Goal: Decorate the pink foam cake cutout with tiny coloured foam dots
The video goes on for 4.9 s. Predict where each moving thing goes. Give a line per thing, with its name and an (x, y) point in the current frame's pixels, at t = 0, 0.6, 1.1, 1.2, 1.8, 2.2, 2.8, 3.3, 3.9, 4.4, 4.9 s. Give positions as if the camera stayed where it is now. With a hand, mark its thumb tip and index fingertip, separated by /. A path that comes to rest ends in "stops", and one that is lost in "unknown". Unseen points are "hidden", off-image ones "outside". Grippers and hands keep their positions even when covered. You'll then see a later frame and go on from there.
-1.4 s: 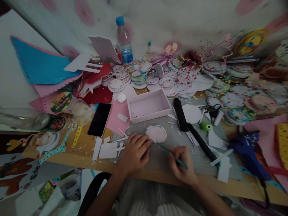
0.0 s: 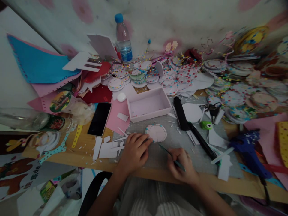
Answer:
teal tweezers: (172, 157) (171, 157) (171, 157) (172, 157) (172, 157) (187, 166) (195, 162) (201, 163) (180, 119) (159, 116) (156, 116)
right hand: (170, 156)/(172, 160) (170, 155)/(171, 160) (170, 156)/(171, 160) (170, 156)/(171, 160) (170, 156)/(172, 160) (185, 165)/(189, 174) (192, 159)/(196, 165) (191, 161)/(191, 159) (172, 117)/(175, 120) (156, 114)/(156, 116) (157, 113)/(155, 117)

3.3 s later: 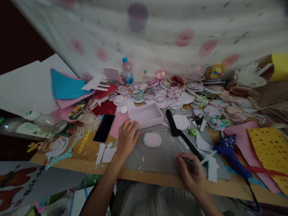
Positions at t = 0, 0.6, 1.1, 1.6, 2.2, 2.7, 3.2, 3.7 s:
teal tweezers: (188, 161) (167, 123) (153, 123) (151, 124) (160, 117) (178, 122) (173, 139) (173, 145)
left hand: (138, 131)/(139, 124) (137, 133)/(142, 132) (137, 133)/(142, 132) (137, 133)/(142, 132) (137, 132)/(141, 133) (136, 127)/(139, 127) (154, 142)/(156, 138) (149, 143)/(155, 143)
right hand: (180, 160)/(180, 157) (162, 122)/(163, 123) (151, 122)/(151, 123) (152, 121)/(150, 124) (160, 116)/(164, 118) (177, 122)/(184, 123) (172, 139)/(180, 142) (173, 145)/(181, 146)

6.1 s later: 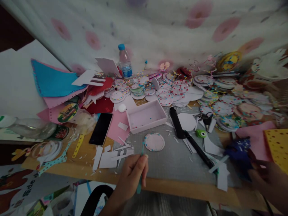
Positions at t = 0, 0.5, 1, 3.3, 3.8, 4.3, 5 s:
teal tweezers: (141, 167) (139, 166) (149, 162) (157, 166) (148, 182) (150, 190) (173, 170)
blue hot glue gun: hidden hidden (212, 171) (209, 174) (234, 167) (253, 162) (253, 162)
left hand: (144, 155)/(144, 179) (144, 153)/(140, 176) (154, 161)/(148, 181) (161, 166)/(152, 183) (156, 162)/(153, 189) (155, 166)/(158, 189) (161, 168)/(164, 182)

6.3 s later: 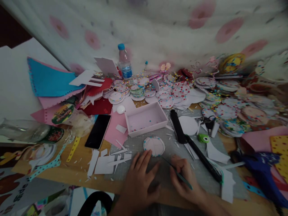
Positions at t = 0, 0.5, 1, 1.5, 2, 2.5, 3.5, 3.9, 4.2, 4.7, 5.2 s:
teal tweezers: (177, 172) (175, 172) (173, 172) (185, 173) (190, 180) (199, 146) (146, 130) (154, 121) (176, 138) (178, 166) (177, 167)
left hand: (157, 184)/(161, 163) (157, 184)/(161, 164) (158, 186)/(161, 166) (140, 176)/(147, 167) (127, 165)/(131, 156) (131, 137)/(136, 133) (133, 140)/(139, 138) (131, 138)/(138, 135) (132, 136)/(134, 127) (145, 164)/(154, 170) (141, 164)/(148, 173)
right hand: (173, 168)/(177, 174) (171, 168)/(172, 173) (170, 168)/(172, 174) (182, 168)/(185, 172) (187, 177)/(186, 176) (191, 147)/(191, 142) (144, 129)/(144, 130) (152, 121)/(155, 121) (170, 136)/(181, 138) (175, 165)/(187, 169) (176, 166)/(187, 167)

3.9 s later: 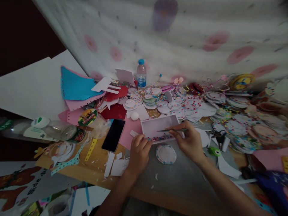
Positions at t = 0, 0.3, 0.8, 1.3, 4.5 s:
teal tweezers: (173, 130) (198, 149) (200, 174) (197, 175) (160, 167)
blue hot glue gun: (272, 188) (272, 188) (272, 188) (272, 188) (199, 174)
left hand: (147, 143)/(154, 141) (151, 142)/(153, 134) (167, 169)/(175, 175) (163, 168)/(170, 177) (165, 167)/(162, 182)
right hand: (170, 130)/(173, 130) (192, 146)/(203, 150) (196, 172)/(208, 177) (197, 174)/(206, 175) (191, 180)/(198, 192)

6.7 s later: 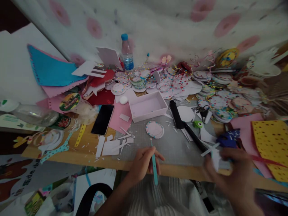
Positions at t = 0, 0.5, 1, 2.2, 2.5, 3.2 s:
teal tweezers: (154, 163) (164, 160) (174, 152) (171, 151) stops
left hand: (156, 146)/(165, 161) (162, 146)/(162, 159) (150, 149)/(155, 150) (155, 156)/(158, 142) (154, 155)/(157, 142) (154, 156)/(156, 145)
right hand: (204, 154)/(219, 155) (166, 153)/(167, 161) (168, 147)/(171, 150) (167, 146)/(168, 147) stops

